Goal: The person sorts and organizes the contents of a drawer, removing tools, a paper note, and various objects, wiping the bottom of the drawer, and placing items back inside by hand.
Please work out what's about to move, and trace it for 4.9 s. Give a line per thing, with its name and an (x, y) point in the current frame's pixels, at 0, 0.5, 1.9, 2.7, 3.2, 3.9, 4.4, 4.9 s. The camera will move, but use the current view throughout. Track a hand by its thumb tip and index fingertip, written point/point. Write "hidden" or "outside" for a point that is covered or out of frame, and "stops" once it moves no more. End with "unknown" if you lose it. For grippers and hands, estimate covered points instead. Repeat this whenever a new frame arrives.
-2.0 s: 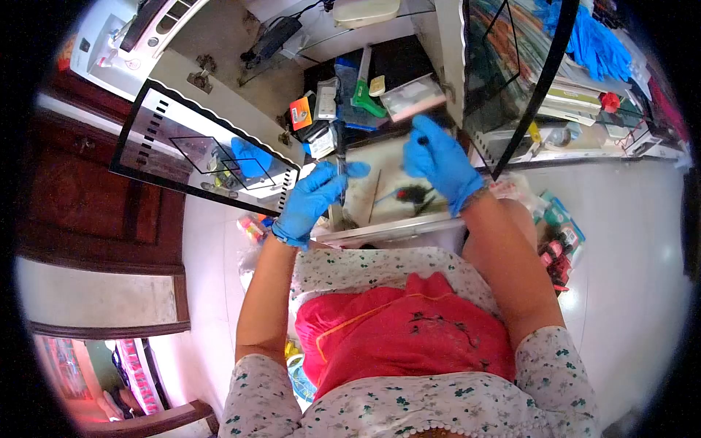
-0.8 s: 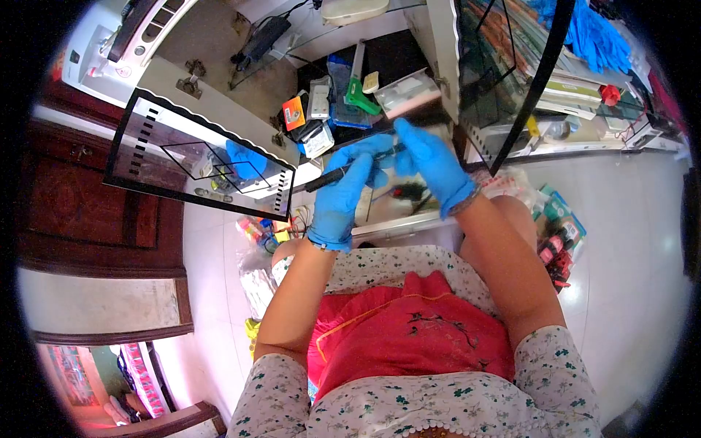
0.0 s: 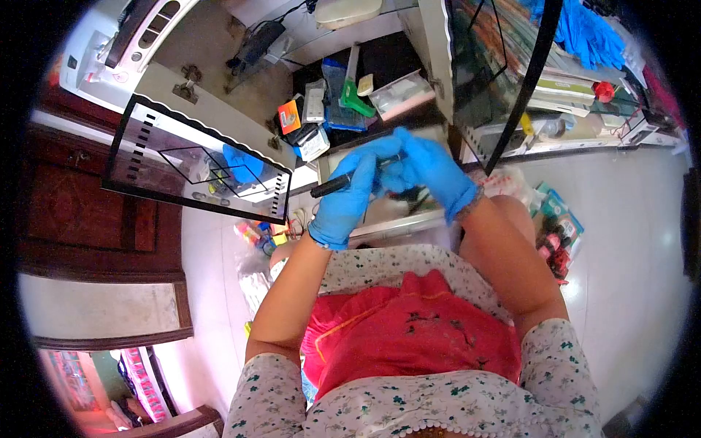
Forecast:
red and black toy car: (407, 195) (407, 195) (407, 195) (407, 195) (407, 195) (407, 188) (406, 173) (372, 161)
left hand: (373, 150)/(396, 144) (311, 156)/(339, 184) (345, 170)/(358, 170) (344, 190)/(351, 187) (371, 211)/(370, 206) (386, 186)/(389, 187) (399, 178)/(399, 180) (345, 160)/(367, 160)
right hand: (399, 130)/(382, 151) (396, 141)/(388, 159) (652, 125)/(655, 133) (632, 172)/(630, 151) (420, 127)/(410, 115) (423, 126)/(415, 121) (427, 125)/(421, 122) (389, 138)/(377, 151)

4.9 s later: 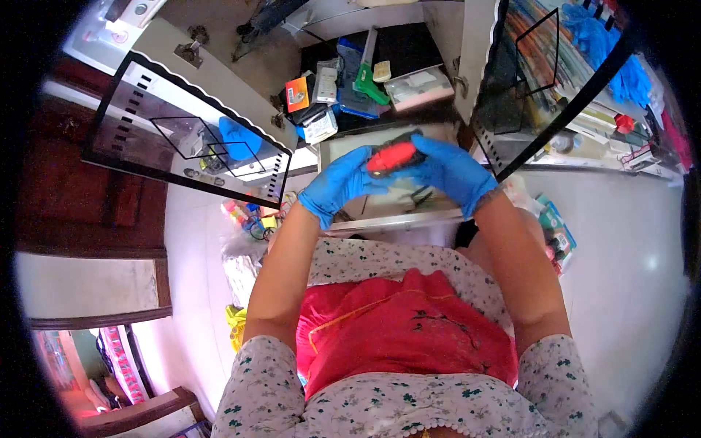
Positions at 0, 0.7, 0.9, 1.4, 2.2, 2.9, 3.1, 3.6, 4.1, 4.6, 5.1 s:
red and black toy car: (394, 157) (388, 160) (391, 162) (387, 157) (387, 147) (398, 145) (404, 144) (385, 158) (168, 228) (182, 162) (194, 141)
left hand: (364, 152)/(385, 153) (357, 150)/(376, 154) (361, 148)/(377, 152) (357, 154)/(369, 146) (366, 159)/(367, 136) (359, 157)/(342, 124) (353, 169)/(349, 127) (383, 170)/(385, 158) (186, 233)/(176, 222) (178, 162)/(179, 162) (187, 151)/(190, 152)
right hand: (419, 135)/(400, 146) (419, 137)/(401, 149) (415, 152)/(400, 149) (423, 148)/(404, 125) (412, 148)/(404, 133) (414, 144)/(407, 138) (417, 139)/(414, 138) (392, 169)/(385, 160) (368, 166)/(361, 162) (377, 160)/(370, 161) (375, 155)/(372, 158)

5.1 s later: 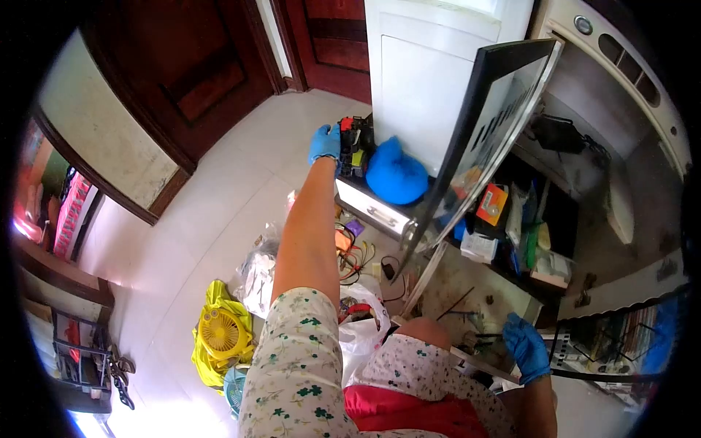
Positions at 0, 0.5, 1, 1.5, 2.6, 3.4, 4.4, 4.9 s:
small white block: hidden hidden hidden hidden (487, 306) (565, 350) stops
left hand: (333, 129)/(331, 131) (321, 161)/(312, 148) (335, 322)/(335, 294) (511, 315)/(525, 304) (483, 306)/(485, 306) (492, 331)/(490, 329) (469, 342)/(464, 338) (464, 318)/(458, 312)
right hand: (527, 327)/(515, 319) (543, 334)/(530, 322) (586, 341)/(580, 325) (589, 351)/(584, 337) (583, 338)/(575, 328) (571, 341)/(570, 327) stops

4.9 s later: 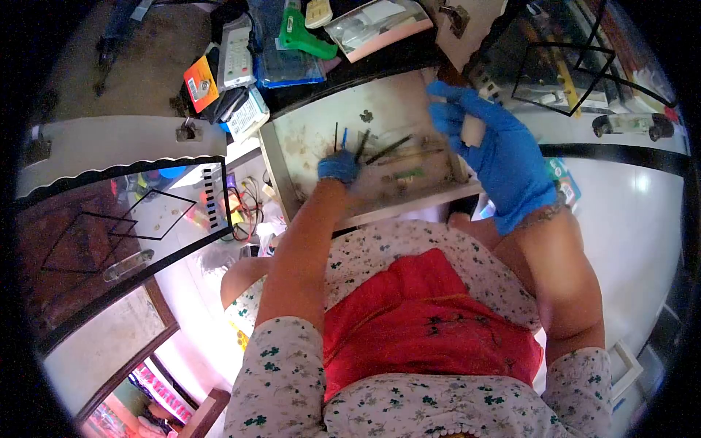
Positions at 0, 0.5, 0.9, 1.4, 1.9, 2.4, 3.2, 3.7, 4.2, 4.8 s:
small white block: (473, 130) (469, 132) (473, 132) (465, 129) (453, 132) (388, 142) hidden hidden hidden hidden
crumpled white paper: hidden hidden hidden hidden hidden (310, 169) (256, 212) hidden hidden hidden
left hand: (355, 163)/(347, 162) (390, 175)/(388, 170) (367, 166)/(363, 168) (399, 182)/(389, 180) (314, 175)/(316, 172) (313, 174)/(318, 124) (258, 227)/(259, 204) (269, 258)/(267, 247) (265, 222)/(260, 205) (342, 172)/(338, 172)
right hand: (473, 95)/(442, 89) (465, 100)/(437, 94) (472, 102)/(444, 93) (462, 98)/(434, 95) (450, 96)/(419, 93) (394, 96)/(346, 117) (377, 90)/(319, 114) (393, 101)/(342, 117) (427, 69)/(370, 77) (440, 62)/(382, 69)

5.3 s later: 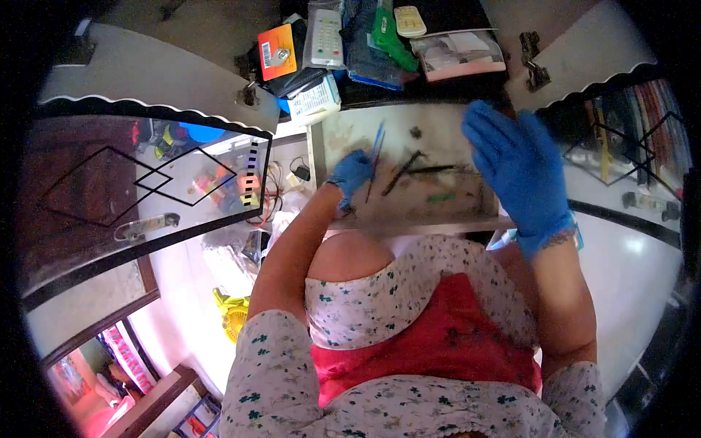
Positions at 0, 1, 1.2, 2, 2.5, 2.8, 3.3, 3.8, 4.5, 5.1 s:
thin blue pen: (377, 140) (385, 146) (392, 159) (302, 224) hidden hidden hidden hidden hidden hidden
bunch of dark pens: (418, 171) (418, 171) (418, 171) (418, 171) (418, 171) (418, 171) (418, 171) (413, 148) (439, 171) (421, 146)
left hand: (370, 168)/(367, 167) (329, 160)/(352, 144) (352, 167)/(371, 148) (266, 228)/(276, 224) (232, 227)/(235, 222) (298, 226)/(306, 218) (386, 162)/(380, 157) (410, 158)/(400, 151) (430, 174)/(429, 170) (410, 157)/(405, 155)
right hand: (528, 119)/(484, 109) (421, 183)/(399, 189) (415, 198)/(397, 204) (440, 153)/(417, 157) (437, 154)/(415, 153) (468, 125)/(447, 118) (529, 133)/(504, 121) (543, 141)/(525, 122) (550, 143)/(526, 131) (550, 144)/(527, 134)

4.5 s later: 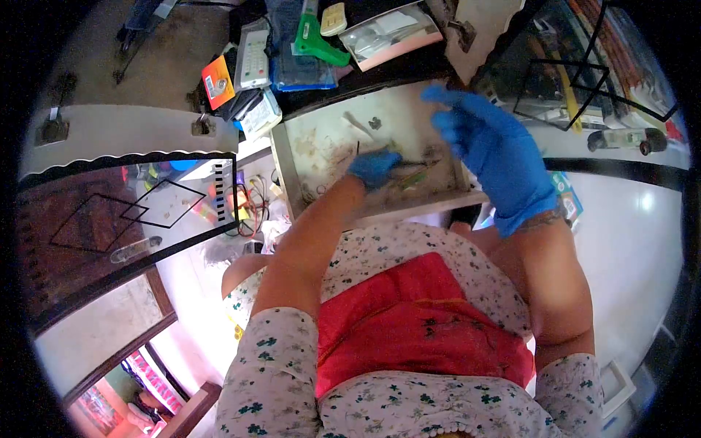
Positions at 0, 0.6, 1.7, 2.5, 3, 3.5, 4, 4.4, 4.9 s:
bunch of dark pens: (403, 163) (379, 141) (404, 108) (464, 131) (468, 134) (465, 134) (459, 135) (412, 148) (403, 192)
small green plastic piece: (411, 180) (411, 180) (411, 180) (414, 186) (356, 139) (376, 127) (366, 178) (330, 162) (278, 143)
left hand: (395, 168)/(395, 164) (371, 155)/(368, 153) (412, 137)/(405, 145) (407, 191)/(402, 188) (358, 147)/(356, 144) (373, 131)/(375, 121) (357, 185)/(357, 176) (329, 163)/(341, 143) (276, 137)/(282, 112)
right hand: (473, 101)/(439, 96) (474, 103)/(442, 100) (468, 101)/(448, 94) (474, 88)/(447, 89) (480, 92)/(456, 87) (475, 93)/(450, 90) (479, 92)/(454, 88) (428, 105)/(398, 94) (425, 136)/(395, 152)

